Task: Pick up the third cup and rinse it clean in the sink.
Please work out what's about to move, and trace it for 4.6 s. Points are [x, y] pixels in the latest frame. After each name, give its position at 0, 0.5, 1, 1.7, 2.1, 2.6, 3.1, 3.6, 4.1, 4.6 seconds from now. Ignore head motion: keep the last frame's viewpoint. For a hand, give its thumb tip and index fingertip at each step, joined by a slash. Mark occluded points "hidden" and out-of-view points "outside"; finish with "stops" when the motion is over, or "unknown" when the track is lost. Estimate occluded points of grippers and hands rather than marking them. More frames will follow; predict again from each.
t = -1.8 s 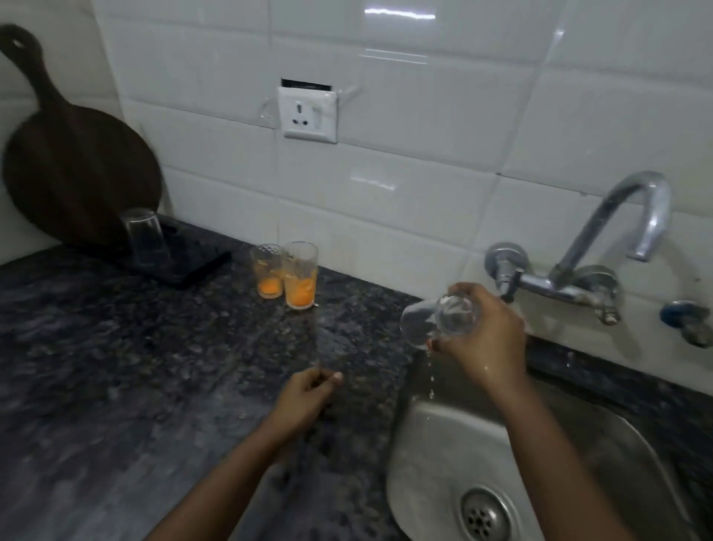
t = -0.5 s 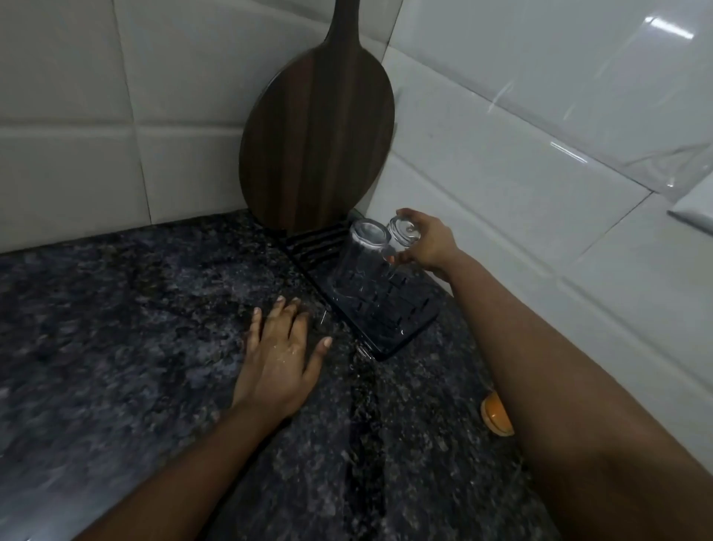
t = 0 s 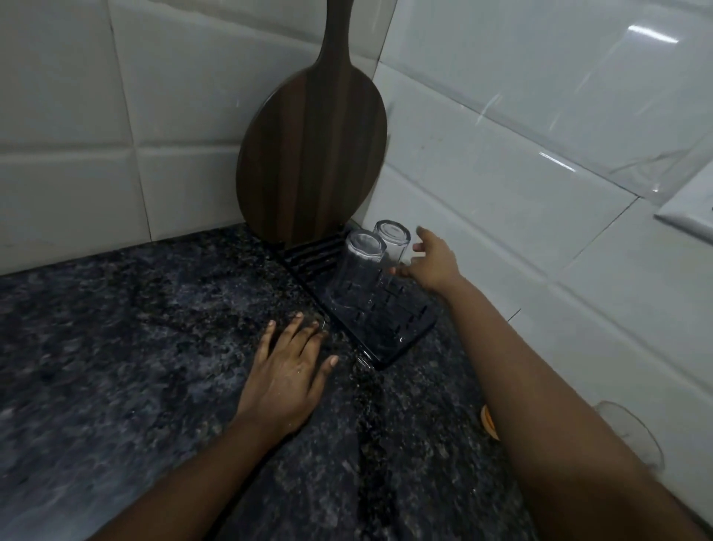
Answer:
short diamond-patterned glass: [490, 422] [526, 409] outside outside outside outside outside outside outside outside
left hand: [334, 354]/[325, 331] [328, 357]/[321, 340] outside outside outside outside outside outside outside outside
right hand: [391, 271]/[418, 228] [534, 413]/[532, 423] outside outside outside outside outside outside outside outside

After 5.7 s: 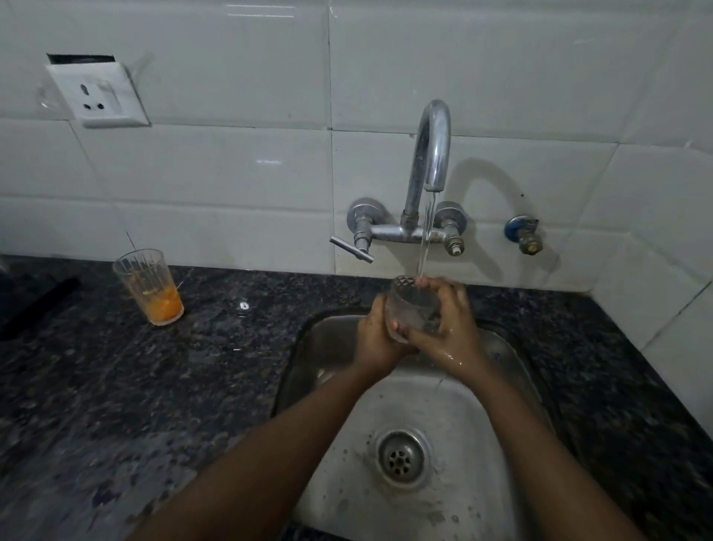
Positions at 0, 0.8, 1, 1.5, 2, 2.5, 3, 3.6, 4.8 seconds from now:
short diamond-patterned glass: [410, 309] [397, 316] [407, 331] [404, 330] [406, 321] [411, 310] [403, 307] [401, 308] [404, 342]
left hand: [423, 343]/[397, 301] [379, 332]/[383, 291] [388, 330]/[401, 290] [395, 313]/[402, 342] [418, 340]/[400, 309] [422, 335]/[402, 300] [399, 320]/[390, 296] [401, 352]/[403, 325] [386, 326]/[418, 356]
right hand: [393, 329]/[416, 281] [466, 294]/[444, 300] [429, 320]/[416, 316] [403, 300]/[399, 311] [413, 266]/[417, 281] [425, 253]/[428, 274] [409, 253]/[417, 273] [414, 266]/[411, 293] [381, 320]/[406, 319]

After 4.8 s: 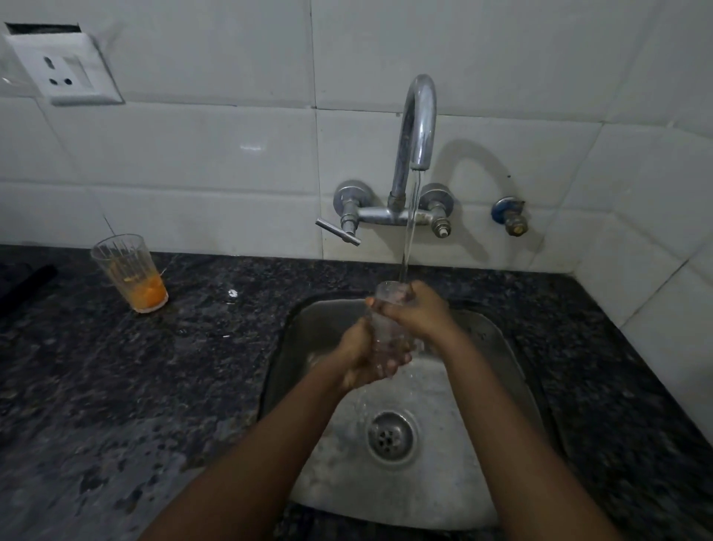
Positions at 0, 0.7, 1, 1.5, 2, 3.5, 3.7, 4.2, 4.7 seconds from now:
short diamond-patterned glass: [391, 323] [406, 277] [409, 282] [365, 341] [326, 372] [48, 313] outside outside outside
chrome tap lever handle: [338, 232] [342, 229] [348, 219] [349, 228] stops
left hand: [373, 308]/[405, 337] [346, 221]/[334, 231] [353, 229]/[334, 214] [339, 314]/[359, 321] [339, 359]/[320, 336] outside outside outside outside
right hand: [368, 302]/[394, 301] [381, 272]/[401, 245] [385, 278]/[410, 249] [422, 319]/[409, 320] [398, 335]/[403, 336] [55, 345]/[83, 287] outside outside outside

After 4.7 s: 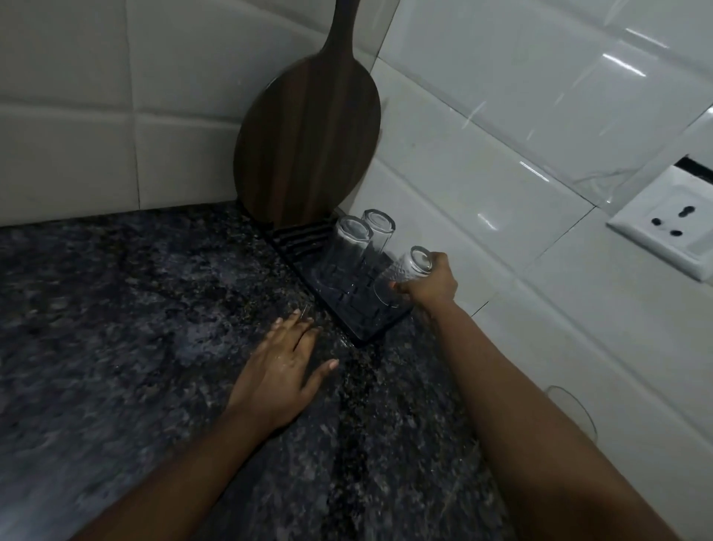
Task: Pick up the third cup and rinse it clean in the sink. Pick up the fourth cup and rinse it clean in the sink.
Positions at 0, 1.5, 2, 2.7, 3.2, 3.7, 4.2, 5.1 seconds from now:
short diamond-patterned glass: [403, 277] [434, 308] stops
tall ribbed glass: [568, 416] outside outside outside outside outside outside outside
left hand: [333, 360]/[316, 330] outside outside outside outside outside outside outside
right hand: [395, 282]/[425, 257] outside outside outside outside outside outside outside

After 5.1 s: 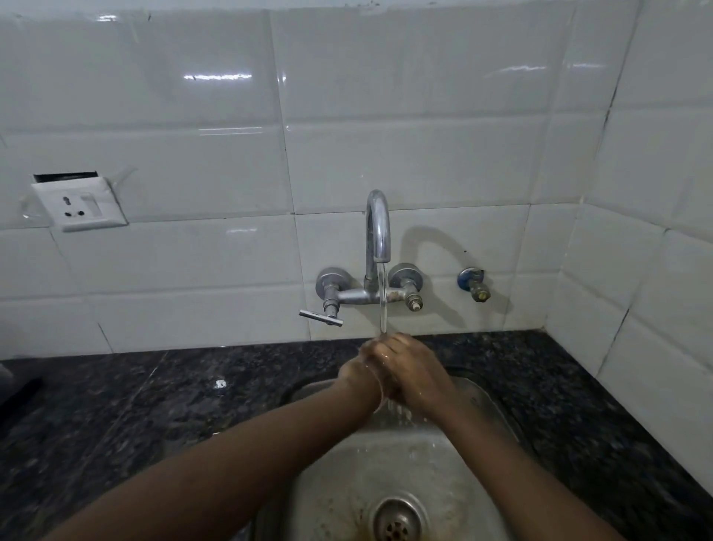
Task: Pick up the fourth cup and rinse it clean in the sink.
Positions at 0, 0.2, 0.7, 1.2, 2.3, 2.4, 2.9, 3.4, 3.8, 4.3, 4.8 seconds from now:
tall ribbed glass: [383, 371] [381, 359] [404, 345] [385, 347] [383, 379] [381, 373] [377, 371] [381, 392] [380, 376] [376, 371] [365, 366]
left hand: [379, 397]/[391, 371] [420, 412]/[427, 385] [395, 360]/[404, 347] [405, 390]/[379, 348] [374, 386]/[370, 346] [378, 382]/[369, 350] [393, 398]/[362, 358] [384, 413]/[366, 377] [384, 398]/[369, 358] [387, 396]/[366, 348] [384, 397]/[372, 352]
right hand: [382, 397]/[364, 349] [386, 357]/[383, 324] [386, 369]/[400, 331] [369, 391]/[385, 324] [389, 433]/[368, 393] [371, 409]/[361, 395] [383, 324]/[388, 333] [384, 341]/[389, 362] [384, 332]/[386, 348] [377, 335]/[378, 341] [362, 352]/[366, 350]

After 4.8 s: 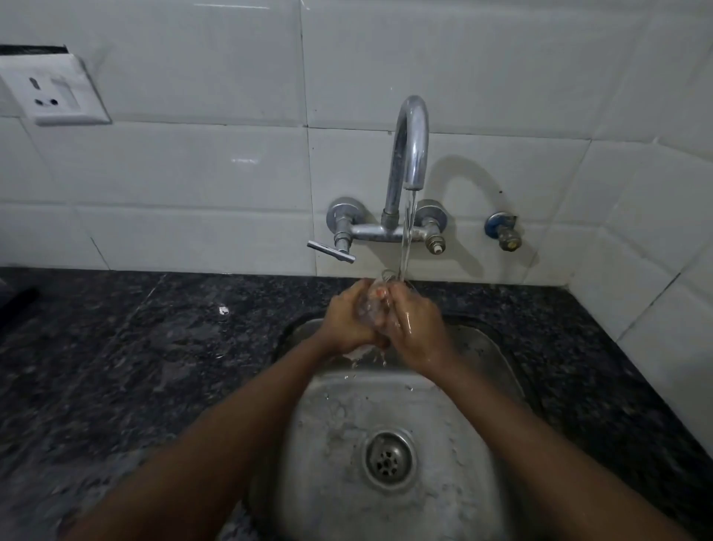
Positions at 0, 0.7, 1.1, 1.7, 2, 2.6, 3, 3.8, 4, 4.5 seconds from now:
tall ribbed glass: [377, 308] [368, 323] [331, 349] [387, 340] [399, 339] [383, 315] [383, 325] [396, 314] [398, 309] [394, 344]
chrome tap lever handle: [331, 251] [331, 251] [331, 251] [331, 251] [331, 251] [331, 251] [331, 251] [331, 251] [342, 239] [342, 245]
left hand: [394, 342]/[385, 294] [359, 341]/[359, 285] [349, 378]/[325, 342] [376, 306]/[369, 302] [393, 313]/[396, 287] [353, 290]/[365, 309] [373, 293]/[365, 305] [347, 247]/[325, 253] [348, 254]/[330, 230] [360, 308]/[383, 333]
right hand: [376, 293]/[379, 292] [400, 311]/[388, 316] [384, 329]/[389, 329] [390, 308]/[405, 291] [400, 297]/[375, 303] [411, 276]/[402, 296] [415, 269]/[398, 301] [369, 333]/[392, 299] [370, 329]/[394, 298] [463, 323]/[414, 317]

